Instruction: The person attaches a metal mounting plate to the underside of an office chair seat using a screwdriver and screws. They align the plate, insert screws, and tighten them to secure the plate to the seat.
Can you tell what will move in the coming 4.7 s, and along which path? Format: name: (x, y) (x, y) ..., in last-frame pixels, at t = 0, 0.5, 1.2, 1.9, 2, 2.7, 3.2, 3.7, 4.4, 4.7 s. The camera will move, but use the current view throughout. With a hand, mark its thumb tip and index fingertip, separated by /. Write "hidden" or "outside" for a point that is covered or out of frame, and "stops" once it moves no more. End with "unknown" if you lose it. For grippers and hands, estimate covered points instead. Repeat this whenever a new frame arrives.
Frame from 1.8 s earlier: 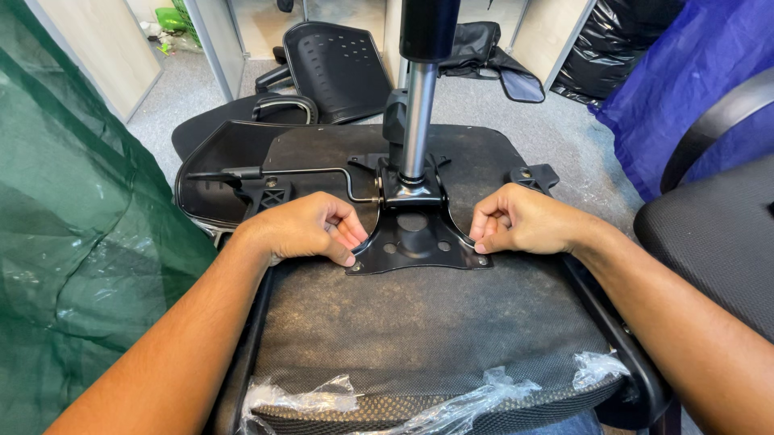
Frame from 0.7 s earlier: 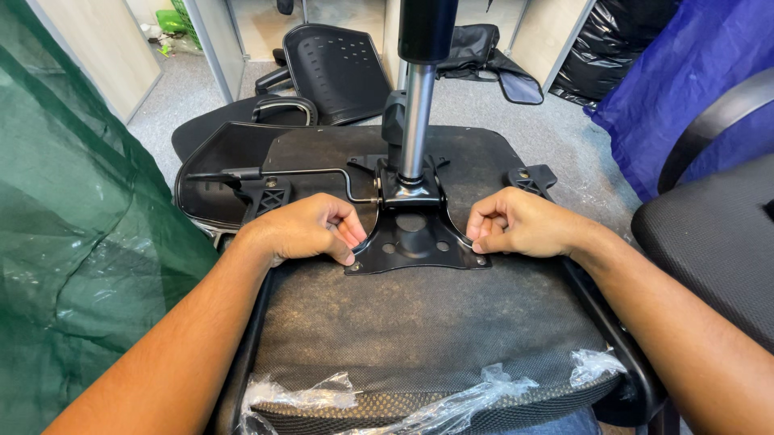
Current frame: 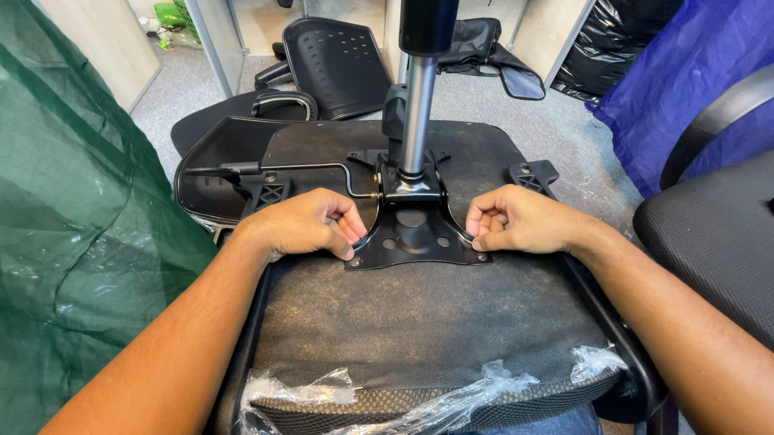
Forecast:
small metal washer: hidden hidden hidden hidden hidden hidden outside outside outside (741, 283)
left hand: (350, 257)/(361, 239) (347, 255)/(361, 238) (348, 256)/(361, 238) (350, 259)/(361, 238) (350, 260)/(361, 238) (444, 202)/(417, 164) (434, 190)/(407, 139) (429, 200)/(409, 146) (432, 208)/(415, 146) (430, 212)/(413, 148)
right hand: (475, 249)/(475, 243) (475, 250)/(475, 243) (475, 249)/(475, 243) (476, 249)/(474, 242) (476, 248)/(474, 241) (478, 253)/(475, 245) (480, 253)/(476, 243) (676, 204)/(681, 193) outside (773, 256)/outside

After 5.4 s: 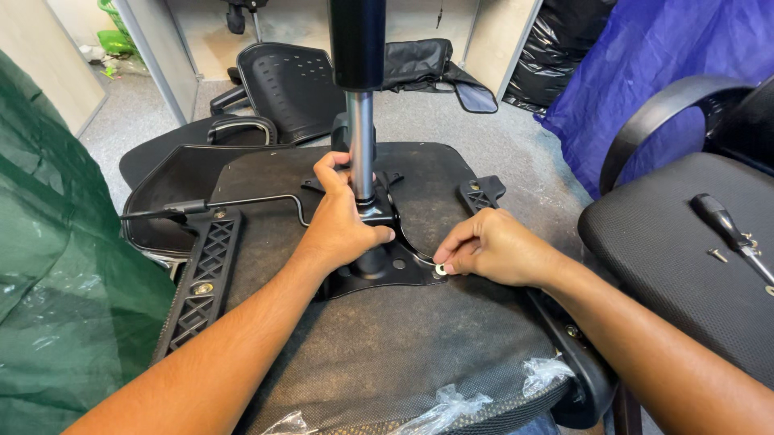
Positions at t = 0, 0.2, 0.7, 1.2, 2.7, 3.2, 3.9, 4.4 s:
short metal screw: (717, 255) (717, 255) (717, 255) (717, 255) (441, 256) (436, 263) (434, 266) (432, 271)
left hand: (393, 232)/(346, 159) (391, 232)/(346, 160) (390, 231)/(347, 158) (392, 231)/(351, 159) (424, 275)/(408, 210) (426, 275)/(399, 207) (429, 275)/(396, 207) (425, 276)/(392, 207)
right hand: (449, 269)/(443, 260) (444, 273)/(435, 265) (441, 278)/(430, 270) (538, 197)/(537, 192) (451, 257)/(441, 248) (446, 262)/(437, 254) (440, 270)/(429, 264) (443, 273)/(432, 263)

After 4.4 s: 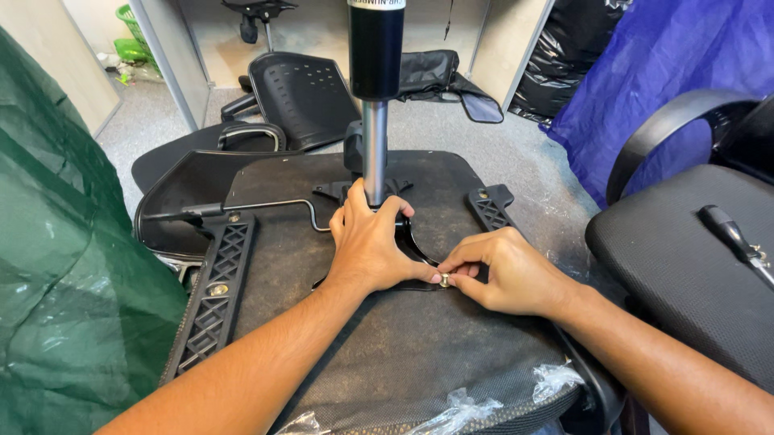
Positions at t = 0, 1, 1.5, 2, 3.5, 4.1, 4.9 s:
black-handled screwdriver: (737, 242) (737, 242) (737, 242) hidden (651, 147) (508, 163) (487, 182)
left hand: (436, 285)/(404, 214) (425, 266)/(409, 225) (423, 260)/(410, 223) (423, 261)/(413, 230) (443, 265)/(408, 225) (443, 266)/(408, 222) (444, 272)/(407, 225)
right hand: (455, 281)/(444, 271) (448, 281)/(461, 278) (445, 287)/(468, 280) (661, 198)/(683, 182) (665, 111)/(691, 92) (529, 130)/(553, 64) (508, 158)/(549, 92)

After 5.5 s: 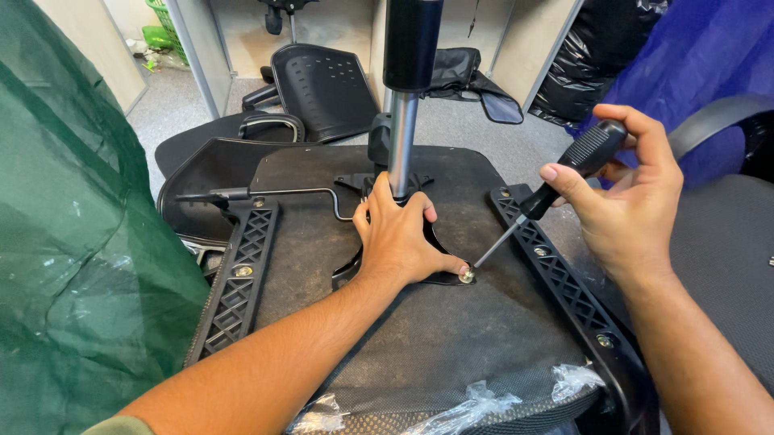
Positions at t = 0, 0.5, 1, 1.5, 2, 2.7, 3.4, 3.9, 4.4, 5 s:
black-handled screwdriver: (547, 193) (541, 190) (542, 187) (531, 183) (529, 182) (494, 178) stops
right hand: (546, 167)/(595, 110) (536, 154)/(586, 107) (546, 143)/(581, 105) (543, 141)/(564, 90) (534, 150)/(555, 88) (492, 141)/(496, 78) (502, 137)/(494, 76) (534, 119)/(500, 91) (517, 113)/(509, 78) (517, 125)/(508, 77)

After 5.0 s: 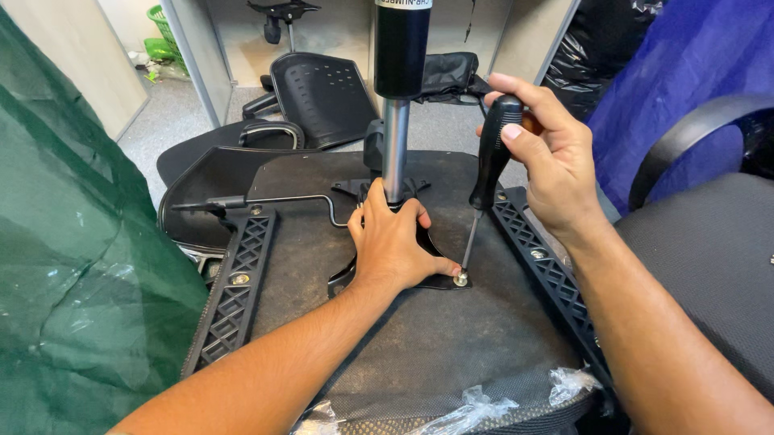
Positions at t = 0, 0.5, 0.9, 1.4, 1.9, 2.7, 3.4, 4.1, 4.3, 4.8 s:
left hand: (458, 279)/(422, 230) (461, 279)/(424, 231) (462, 281)/(423, 230) (462, 283)/(423, 230) (464, 282)/(425, 231) (428, 238)/(431, 236) stops
right hand: (505, 130)/(495, 83) (520, 126)/(512, 77) (498, 128)/(516, 95) (500, 130)/(519, 88) (503, 132)/(526, 90) (509, 139)/(519, 97) (484, 152)/(514, 101) (481, 145)/(517, 100) (512, 140)/(507, 88) (500, 135)/(500, 92)

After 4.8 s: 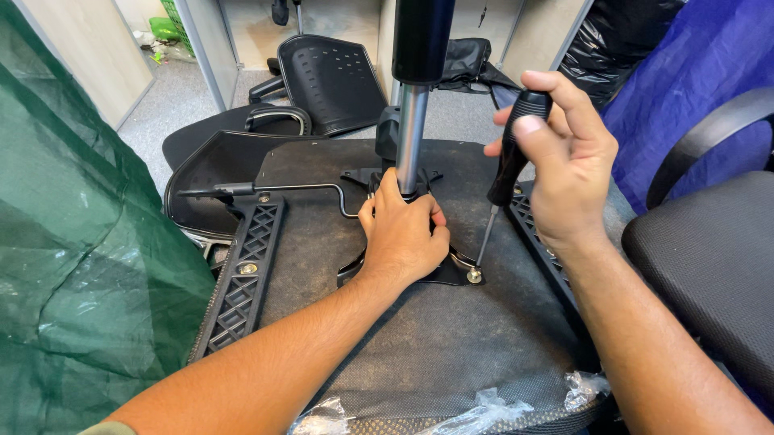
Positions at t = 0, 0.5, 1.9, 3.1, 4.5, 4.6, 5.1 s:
right hand: (525, 123)/(526, 77) (528, 123)/(542, 87) (525, 115)/(536, 82) (533, 108)/(541, 85) (543, 123)/(548, 73) (529, 120)/(548, 77) (557, 125)/(550, 70)

